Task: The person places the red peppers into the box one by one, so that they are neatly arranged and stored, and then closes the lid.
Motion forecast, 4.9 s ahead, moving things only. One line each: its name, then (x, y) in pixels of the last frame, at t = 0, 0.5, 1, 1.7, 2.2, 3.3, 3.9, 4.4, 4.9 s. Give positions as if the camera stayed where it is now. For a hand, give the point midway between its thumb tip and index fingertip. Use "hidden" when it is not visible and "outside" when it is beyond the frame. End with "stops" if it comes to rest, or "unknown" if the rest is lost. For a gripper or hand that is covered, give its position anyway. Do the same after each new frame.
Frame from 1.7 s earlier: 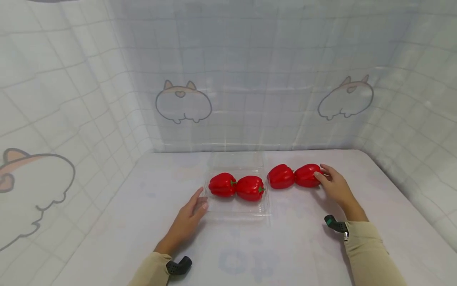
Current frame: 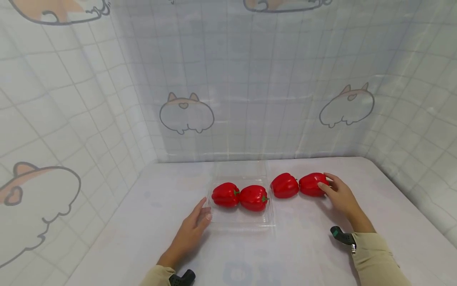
red bell pepper: (313, 184) (316, 184) (317, 181) (317, 180) (318, 180) (310, 172) (301, 171) (299, 169) (292, 170)
right hand: (317, 178) (322, 177) (325, 174) (324, 173) (324, 174) (314, 168) (306, 165) (300, 165) (294, 166)

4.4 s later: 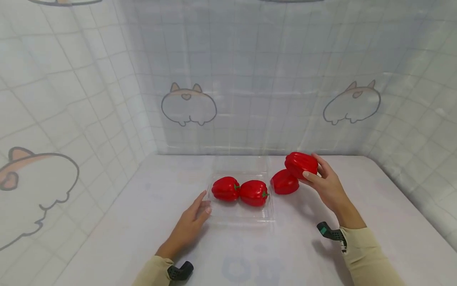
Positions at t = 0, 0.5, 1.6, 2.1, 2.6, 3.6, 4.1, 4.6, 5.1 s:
red bell pepper: (301, 166) (294, 166) (273, 176) (265, 181) (260, 192) (253, 201) stops
right hand: (303, 162) (296, 162) (273, 172) (265, 178) (261, 186) (249, 199) (247, 202) (250, 200) (251, 202)

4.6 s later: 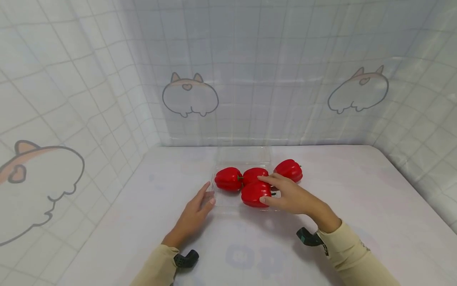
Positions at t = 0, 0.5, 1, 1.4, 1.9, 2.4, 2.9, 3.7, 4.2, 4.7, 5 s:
right hand: (254, 192) (255, 194) (258, 195) (259, 196) (258, 195) (256, 197) (256, 197) (259, 195) (264, 184) (287, 169) (299, 164)

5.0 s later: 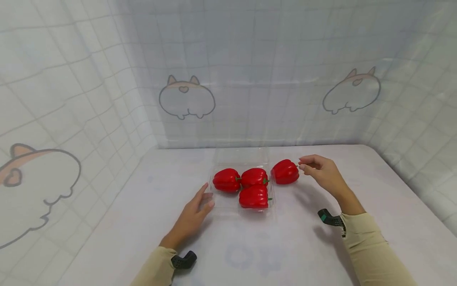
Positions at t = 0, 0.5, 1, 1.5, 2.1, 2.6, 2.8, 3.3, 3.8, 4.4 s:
right hand: (295, 164) (300, 164) (292, 167) (285, 168) (285, 170) (291, 166) (292, 166) (292, 164) (294, 160) (291, 163)

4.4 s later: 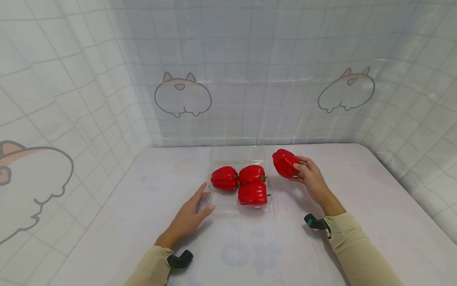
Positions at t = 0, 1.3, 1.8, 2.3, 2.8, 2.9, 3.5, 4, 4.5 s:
red bell pepper: (287, 164) (267, 162) (256, 164) (250, 169) (237, 170) (234, 172) (227, 181) (225, 187) (223, 191)
right hand: (289, 161) (268, 159) (257, 162) (250, 165) (237, 166) (234, 168) (225, 178) (220, 185) (216, 189)

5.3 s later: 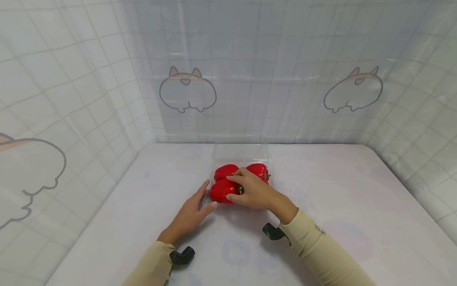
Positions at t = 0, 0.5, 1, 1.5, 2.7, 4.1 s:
right hand: (220, 189) (223, 192) (223, 192) (225, 190) (246, 162) (271, 153)

